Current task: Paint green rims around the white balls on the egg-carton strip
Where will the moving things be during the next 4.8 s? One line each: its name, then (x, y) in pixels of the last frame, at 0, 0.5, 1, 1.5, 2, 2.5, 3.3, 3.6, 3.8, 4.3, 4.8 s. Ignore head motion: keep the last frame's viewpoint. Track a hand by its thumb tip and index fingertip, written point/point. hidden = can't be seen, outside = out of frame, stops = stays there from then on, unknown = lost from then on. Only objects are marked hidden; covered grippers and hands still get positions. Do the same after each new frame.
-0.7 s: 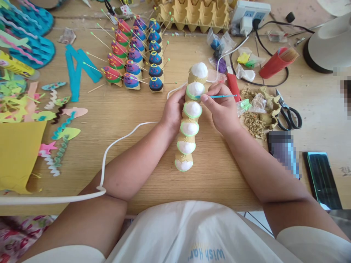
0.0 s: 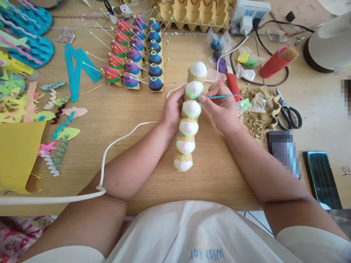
egg-carton strip with white balls: (190, 118) (189, 118) (190, 119) (190, 120) (191, 120) (195, 119) (195, 116) stops
thin blue sculpting tool: (219, 96) (226, 89) (218, 101) (220, 101) (224, 102) (221, 100) (219, 100) (220, 98) stops
left hand: (188, 73)/(192, 93) (185, 70)/(190, 92) (186, 71)/(192, 92) (186, 74)/(191, 93) (190, 81)/(194, 93) (189, 78)/(195, 88) stops
right hand: (200, 96)/(207, 98) (215, 84)/(213, 90) (201, 93)/(202, 98) (204, 93)/(203, 99) (206, 90)/(205, 98) (203, 96)/(203, 95) (201, 96)/(201, 94) (201, 94)/(203, 94) (204, 93)/(203, 92) (205, 99)/(204, 92) (207, 95)/(203, 92)

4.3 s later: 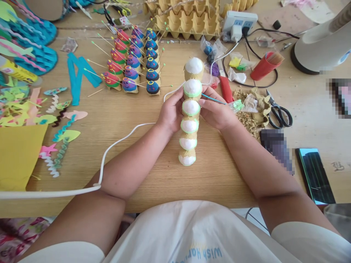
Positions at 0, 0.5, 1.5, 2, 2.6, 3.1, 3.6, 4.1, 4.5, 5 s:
egg-carton strip with white balls: (190, 116) (191, 116) (193, 117) (191, 119) (195, 115) (195, 115) (188, 117) (189, 125) (191, 127) (191, 127)
thin blue sculpting tool: (213, 99) (213, 99) (213, 99) (213, 100) (215, 98) (215, 97) (211, 100) (208, 106) (214, 101) (212, 93)
left hand: (182, 78)/(190, 88) (183, 79)/(190, 88) (184, 80)/(191, 90) (178, 75)/(187, 92) (185, 78)/(186, 89) (186, 78)/(190, 90) (175, 79)/(177, 90) unknown
right hand: (197, 100)/(197, 94) (199, 96)/(197, 94) (197, 97)/(197, 96) (197, 97)/(196, 97) (199, 93)/(199, 93) (200, 93)/(199, 93) (196, 97)/(197, 97) (196, 106)/(198, 108) (203, 96)/(202, 101) (222, 74)/(204, 90)

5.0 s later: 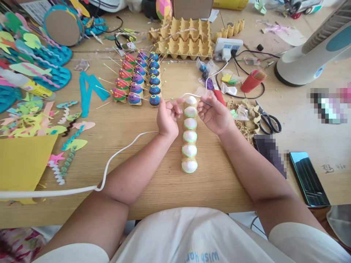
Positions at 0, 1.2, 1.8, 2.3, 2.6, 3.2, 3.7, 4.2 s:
thin blue sculpting tool: (207, 104) hidden (212, 110) (216, 117) (219, 121) (226, 133) (205, 144) (209, 150)
small plastic bag of green clay: (234, 114) (234, 114) (234, 114) (234, 114) (225, 121) (211, 121) (193, 133) (196, 135)
white charging cable: (139, 135) (138, 136) (141, 138) (141, 149) stops
left hand: (154, 91)/(179, 102) (169, 92)/(176, 104) unknown
right hand: (214, 90)/(200, 102) (216, 86)/(214, 103) (204, 98)/(202, 109) unknown

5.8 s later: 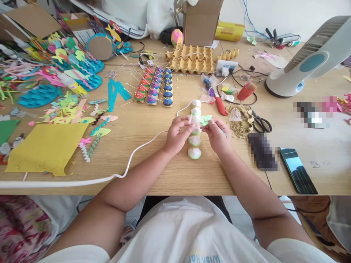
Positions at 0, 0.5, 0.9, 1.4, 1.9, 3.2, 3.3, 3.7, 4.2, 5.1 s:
thin blue sculpting tool: (222, 130) (222, 132) (220, 132) (216, 132) (210, 136) (220, 137) (221, 137) (215, 136) (221, 135) (217, 137)
small plastic bag of green clay: (201, 121) (203, 123) (203, 125) (200, 122) (203, 124) (202, 124) (203, 125) (200, 124) (201, 125) (202, 129)
left hand: (195, 125)/(195, 125) (193, 123)/(194, 122) (195, 125)/(196, 123) (194, 124)/(190, 124) (195, 130)/(198, 127) (198, 129)/(196, 128) (199, 131)/(196, 127) (196, 127)/(197, 128) (199, 125)/(197, 131) (200, 125)/(196, 133)
right hand: (210, 120)/(206, 123) (206, 123)/(209, 127) (208, 120)/(204, 125) (203, 123)/(206, 123) (193, 131)/(202, 127) (203, 128)/(204, 132) (203, 129)/(205, 133) (202, 125)/(201, 129) (203, 124)/(202, 129) (203, 125)/(203, 133)

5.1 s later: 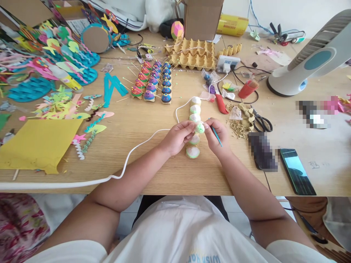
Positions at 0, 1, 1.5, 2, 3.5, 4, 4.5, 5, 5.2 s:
thin blue sculpting tool: (217, 136) (216, 133) (219, 134) (220, 133) (219, 131) (218, 133) (226, 130) (216, 137) (214, 141)
small plastic bag of green clay: (200, 128) (199, 131) (201, 130) (202, 133) (198, 134) (199, 137) (206, 125) (199, 128) (197, 129)
left hand: (199, 123)/(195, 131) (198, 124)/(194, 130) (199, 127)/(190, 132) (199, 128)/(192, 134) (197, 124)/(193, 130) (200, 126)/(195, 133) (202, 128)/(199, 124) (205, 136)/(197, 120) (203, 132)/(198, 120)
right hand: (203, 123)/(202, 131) (203, 127)/(204, 133) (203, 124)/(204, 129) (204, 125)/(207, 130) (204, 124)/(208, 131) (207, 128)/(209, 133) (215, 118)/(216, 127) (205, 130)/(209, 133) (199, 137)/(206, 139)

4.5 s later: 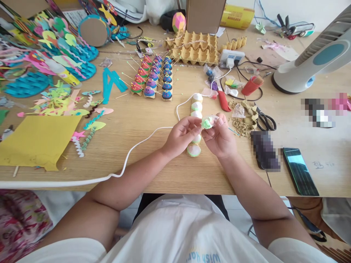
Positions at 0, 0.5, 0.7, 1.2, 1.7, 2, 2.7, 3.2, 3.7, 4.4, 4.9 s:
thin blue sculpting tool: (229, 129) (219, 135) (216, 140) (211, 143) (214, 142) (211, 144) (218, 139) (223, 135) (231, 133) hidden hidden
small plastic bag of green clay: (208, 123) (201, 126) (198, 127) (197, 126) (198, 124) (198, 126) (201, 126) (203, 124) (204, 121) (202, 123) (207, 129)
left hand: (204, 127)/(201, 122) (207, 135)/(199, 118) (205, 130)/(200, 118) (200, 125)/(197, 118) (200, 133)/(189, 109) (198, 130)/(186, 109) (189, 117)/(196, 108) (195, 123)/(194, 112) (191, 129)/(193, 110) (188, 122)/(195, 113) (188, 120)/(199, 115)
right hand: (218, 116)/(218, 125) (207, 128)/(211, 132) (201, 135)/(208, 138) (194, 139)/(201, 143) (200, 134)/(205, 140) (197, 137)/(203, 142) (203, 132)/(210, 138) (207, 128)/(212, 133) (212, 121)/(217, 127) (211, 122)/(216, 127) (215, 122)/(218, 128)

